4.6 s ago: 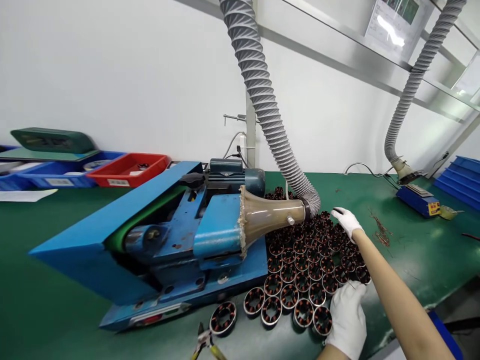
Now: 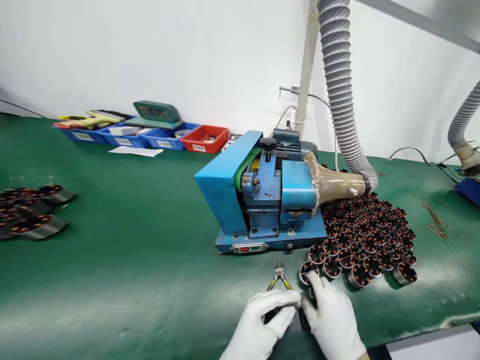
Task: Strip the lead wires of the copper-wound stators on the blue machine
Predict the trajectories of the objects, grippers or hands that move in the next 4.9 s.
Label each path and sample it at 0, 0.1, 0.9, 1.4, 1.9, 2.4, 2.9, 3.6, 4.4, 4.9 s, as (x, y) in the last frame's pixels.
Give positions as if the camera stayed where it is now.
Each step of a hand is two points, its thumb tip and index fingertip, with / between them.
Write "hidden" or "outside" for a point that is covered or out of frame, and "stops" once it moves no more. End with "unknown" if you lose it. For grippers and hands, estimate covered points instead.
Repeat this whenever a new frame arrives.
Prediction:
copper-wound stator: (308, 273) (305, 284) (315, 228) (299, 245) (296, 232) (299, 247) (300, 238) (298, 290) (306, 300) (296, 247)
left hand: (291, 308)/(298, 305) (283, 312)/(284, 272) (307, 208)/(319, 208) (300, 245)/(296, 228) (301, 230)/(289, 223) (302, 243)/(291, 232) (303, 240)/(296, 228) (315, 301)/(308, 272) (304, 310)/(305, 270) (306, 249)/(287, 233)
right hand: (309, 296)/(306, 279) (305, 293)/(299, 293) (337, 189)/(334, 186) (285, 254)/(297, 231) (289, 236)/(294, 222) (290, 250)/(295, 231) (292, 245)/(296, 231) (336, 253)/(327, 258) (323, 255)/(319, 255) (287, 252)/(297, 234)

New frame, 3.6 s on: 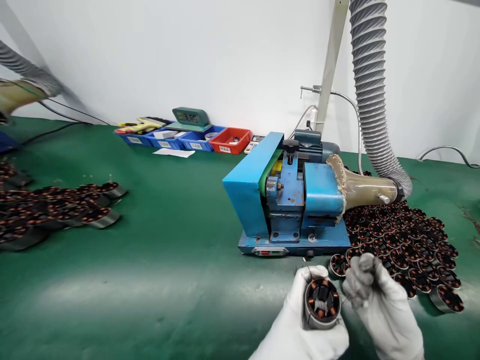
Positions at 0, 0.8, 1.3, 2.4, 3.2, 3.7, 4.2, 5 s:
copper-wound stator: (323, 302) (338, 322) (320, 253) (320, 247) (321, 259) (319, 304) (328, 308) (321, 234)
left hand: (345, 322)/(334, 285) (334, 332)/(338, 290) (332, 259)/(311, 239) (331, 254)/(312, 235) (333, 256)/(314, 243) (333, 310)/(322, 276) (328, 315)/(329, 279) (325, 234)/(314, 225)
right hand: (372, 271)/(360, 275) (358, 275)/(353, 273) (312, 261)/(321, 241) (312, 252)/(321, 238) (313, 263)/(321, 245) (356, 264)/(354, 262) (372, 256)/(365, 247) (315, 237)/(322, 224)

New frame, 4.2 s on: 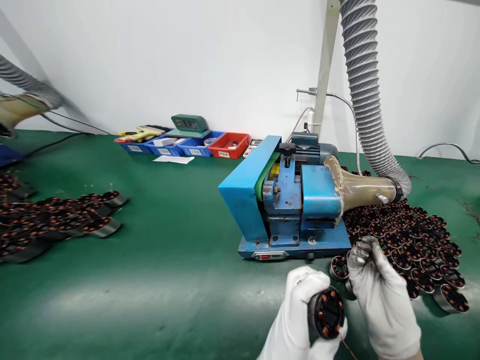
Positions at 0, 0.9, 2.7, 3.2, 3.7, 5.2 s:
copper-wound stator: (327, 313) (321, 238) (295, 338) (289, 342) (284, 345) (55, 241)
copper-wound stator: (340, 267) (340, 267) (340, 267) (340, 267) (340, 267) (315, 346)
left hand: (328, 319)/(327, 283) (323, 237)/(313, 227) outside/(301, 307) unknown
right hand: (370, 257)/(364, 249) (314, 240)/(320, 227) unknown

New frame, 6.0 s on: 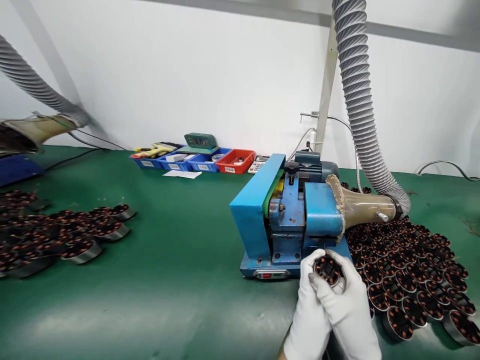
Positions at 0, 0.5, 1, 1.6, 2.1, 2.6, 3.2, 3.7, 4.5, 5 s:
copper-wound stator: (327, 270) (329, 252) (326, 263) (329, 281) (334, 337) outside (327, 301) (322, 254) (322, 270) (323, 251)
left hand: (330, 279)/(321, 257) (327, 259)/(322, 245) (330, 271)/(318, 253) (331, 280)/(319, 262) outside/(337, 307) (349, 356)/(339, 318) (339, 309)/(319, 274) (333, 258)/(316, 245) (331, 280)/(314, 256) (333, 259)/(317, 245)
right hand: (314, 276)/(322, 256) (317, 252)/(321, 243) (315, 264)/(321, 250) (318, 280)/(321, 263) (387, 302)/(380, 298) (404, 293)/(388, 294) (359, 317)/(347, 272) (318, 253)/(322, 245) (317, 275)/(325, 263) (321, 251)/(323, 247)

